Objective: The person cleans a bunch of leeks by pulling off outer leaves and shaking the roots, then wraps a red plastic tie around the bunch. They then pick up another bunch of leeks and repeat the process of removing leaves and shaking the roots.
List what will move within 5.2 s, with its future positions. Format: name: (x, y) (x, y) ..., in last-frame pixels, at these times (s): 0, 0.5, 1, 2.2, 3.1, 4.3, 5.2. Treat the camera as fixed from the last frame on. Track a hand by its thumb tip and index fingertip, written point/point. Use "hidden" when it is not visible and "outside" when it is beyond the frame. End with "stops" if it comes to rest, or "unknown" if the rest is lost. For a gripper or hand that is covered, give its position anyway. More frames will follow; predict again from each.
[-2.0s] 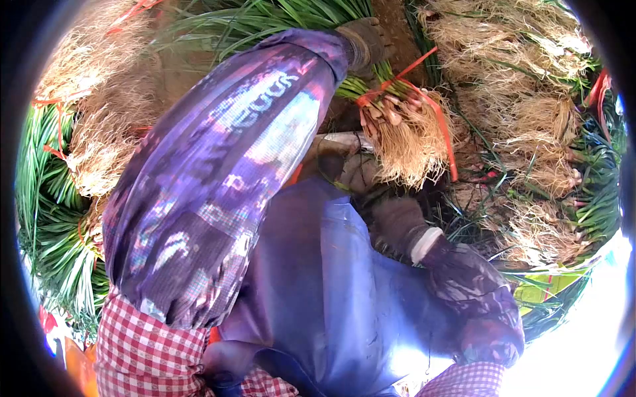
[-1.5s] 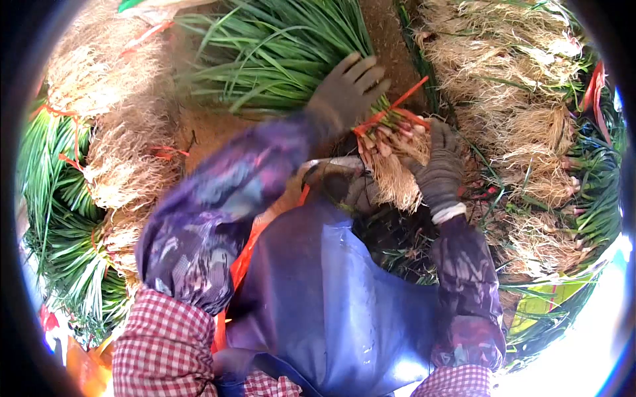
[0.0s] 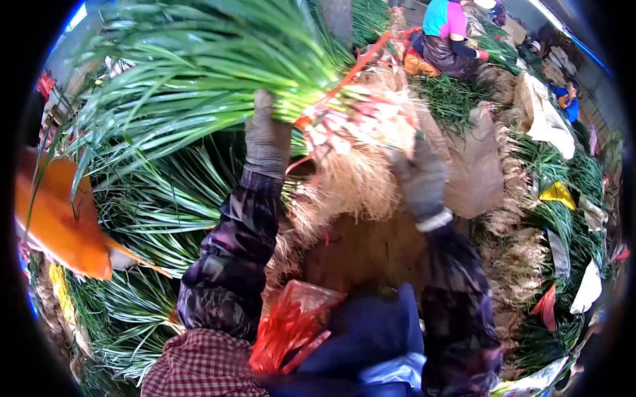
large leek bundle tied with red strip: (283, 104) (279, 143) (283, 148) (312, 150) stops
red plastic tie strip: hidden hidden hidden hidden hidden (429, 281) (406, 287)
left hand: (262, 96)/(279, 87) (277, 158)/(284, 167) (268, 113)/(268, 94) (357, 191)/(361, 187) (320, 299)/(298, 298) (393, 270)/(388, 272) (353, 262)/(356, 252)
right hand: (393, 154)/(406, 137) (332, 165)/(345, 166) (322, 165)/(337, 163) (409, 314)/(411, 307) (395, 307)/(394, 303) (481, 286)/(477, 289) (450, 336)/(451, 329)

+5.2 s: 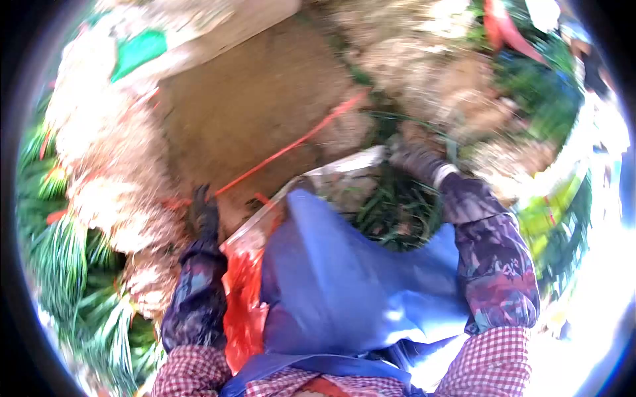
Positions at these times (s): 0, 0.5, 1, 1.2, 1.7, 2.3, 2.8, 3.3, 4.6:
loose bunch of leeks: hidden hidden (556, 290) (544, 316) (519, 325) (530, 306) (519, 318) (530, 294) (511, 311)
left hand: (213, 197)/(206, 185) (333, 167)/(337, 148) (532, 339)/(533, 327) (525, 333)/(520, 327) (509, 328)/(499, 337) (530, 319)/(524, 318) (514, 326)/(508, 337) (525, 302)/(512, 312) (507, 331)/(491, 340)
right hand: (395, 158)/(390, 144) (446, 285)/(441, 278) (539, 301)/(538, 305) (520, 332)/(521, 333) (503, 336)/(498, 334) (538, 314)/(532, 319) (528, 316)/(522, 312) (496, 350)/(490, 346) (490, 331)/(489, 325)

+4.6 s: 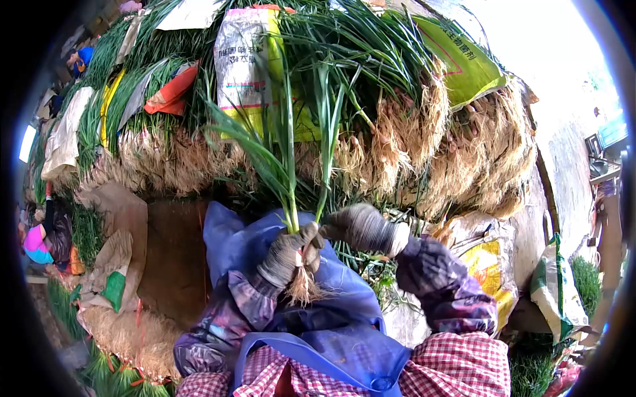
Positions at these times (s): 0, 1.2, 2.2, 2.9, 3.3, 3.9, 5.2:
loose bunch of leeks: (298, 203) (299, 194) (312, 147) (304, 176) (309, 187) (272, 161) (305, 171)
left hand: (307, 221)/(318, 241) (319, 214)/(320, 214) (335, 158)/(348, 161) (317, 193)/(319, 207) (331, 212)/(333, 211) (286, 187)/(300, 173) (314, 190)/(327, 194)
right hand: (326, 231)/(332, 226) (333, 188)/(337, 193) (388, 141)/(387, 129) (332, 204)/(328, 190) (356, 166)/(353, 164) (391, 205)/(399, 201) (345, 141)/(327, 140)

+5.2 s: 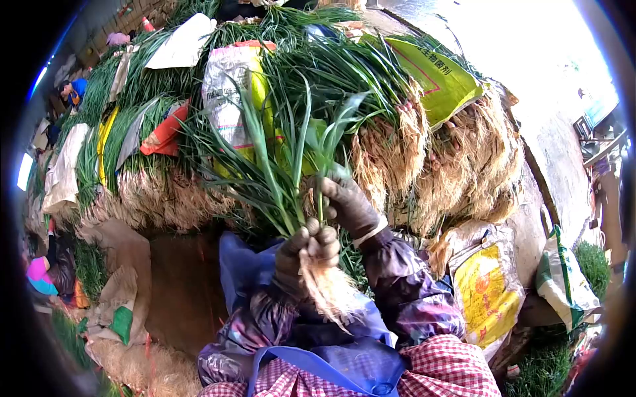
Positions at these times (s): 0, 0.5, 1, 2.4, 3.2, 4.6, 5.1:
loose bunch of leeks: (293, 210) (286, 212) (286, 219) (294, 205) (301, 210) (291, 208) (267, 185)
left hand: (302, 227)/(315, 230) (306, 228)/(313, 241) (318, 243)/(314, 244) (315, 214)/(328, 216) (311, 235)/(321, 249) (310, 226)/(314, 221) (285, 203)/(296, 186)
right hand: (326, 180)/(311, 179) (337, 231)/(338, 214) (301, 181)/(307, 174) (360, 189)/(352, 190) (338, 207)/(333, 221) (326, 195)/(316, 203) (406, 91)/(412, 89)

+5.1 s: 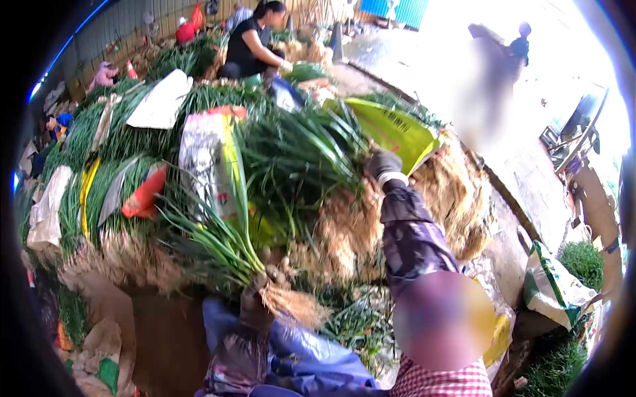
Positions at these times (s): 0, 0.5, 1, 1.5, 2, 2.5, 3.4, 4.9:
loose bunch of leeks: (243, 260) (265, 255) (245, 283) (241, 265) (263, 246) (256, 263) (249, 268) (268, 278)
left hand: (260, 276)/(269, 260) (288, 269)/(290, 266) (255, 308)/(262, 294) (252, 293)/(265, 278) (283, 260)/(291, 258) (264, 283)/(275, 277) (259, 282)/(273, 275) (282, 299)/(298, 288)
right hand: (366, 157)/(372, 153) (302, 256)/(307, 254) (328, 269)/(326, 264) (364, 161)/(373, 160) (316, 257)/(313, 240) (311, 260)/(307, 256) (355, 197)/(351, 184) (290, 254)/(283, 265)

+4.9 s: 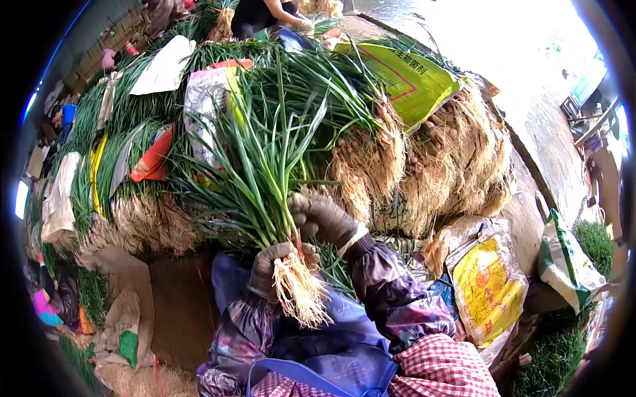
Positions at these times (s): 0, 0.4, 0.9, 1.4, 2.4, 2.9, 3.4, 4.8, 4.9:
loose bunch of leeks: (273, 223) (250, 207) (263, 195) (279, 224) (226, 215) (245, 220) (260, 211) (260, 222) (262, 222)
left hand: (288, 246)/(306, 235) (260, 239)/(276, 222) (279, 202)/(296, 202) (290, 244)/(305, 240) (236, 237)/(252, 208) (253, 238)/(268, 222) (274, 229)/(293, 216) (264, 248)/(287, 235) (265, 247)/(287, 227)
right hand: (296, 196)/(289, 208) (368, 113)/(377, 116) (352, 153)/(363, 158) (307, 205)/(302, 204) (366, 127)/(376, 124) (349, 164)/(354, 167) (364, 161)/(371, 160) (371, 155)/(378, 154) (354, 179)/(355, 178)

